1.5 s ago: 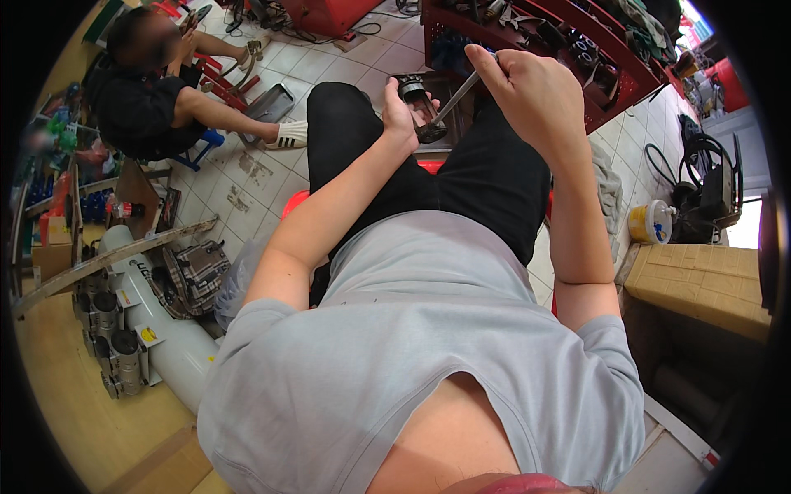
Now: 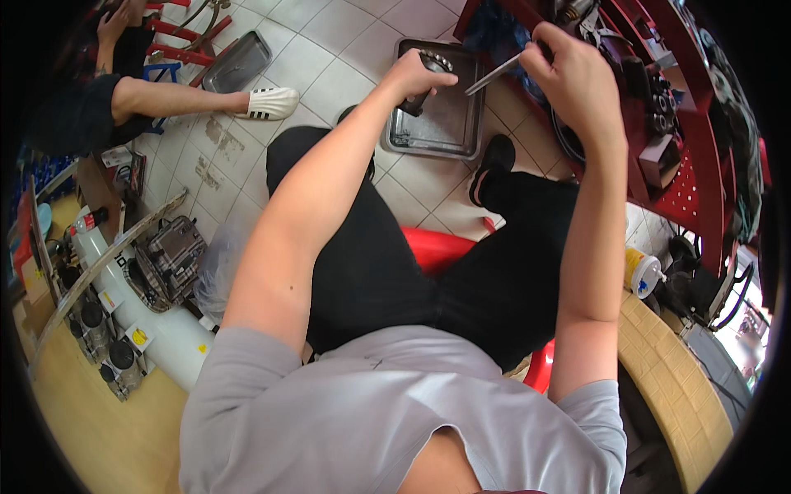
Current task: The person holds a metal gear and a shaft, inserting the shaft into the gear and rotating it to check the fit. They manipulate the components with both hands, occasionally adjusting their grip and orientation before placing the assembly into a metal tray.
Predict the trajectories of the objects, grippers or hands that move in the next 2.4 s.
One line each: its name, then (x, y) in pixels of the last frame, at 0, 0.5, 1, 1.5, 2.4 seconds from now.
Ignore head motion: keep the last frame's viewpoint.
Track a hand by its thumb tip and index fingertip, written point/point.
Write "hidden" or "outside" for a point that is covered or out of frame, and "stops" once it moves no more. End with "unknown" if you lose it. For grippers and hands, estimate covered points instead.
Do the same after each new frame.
metal gear assembly: (424, 79) (447, 70) (462, 75) (426, 117) (422, 132)
thin metal shaft tool: (504, 68) (474, 73) (469, 123) (456, 145) (456, 124)
left hand: (459, 83)/(443, 70) (453, 85)/(445, 60) (472, 91)/(451, 64) (439, 102)/(420, 110) (438, 126)/(410, 122)
right hand: (527, 49)/(541, 52) (480, 68)/(489, 71) (472, 118)/(480, 121) (457, 143)/(459, 149) (455, 142)/(464, 143)

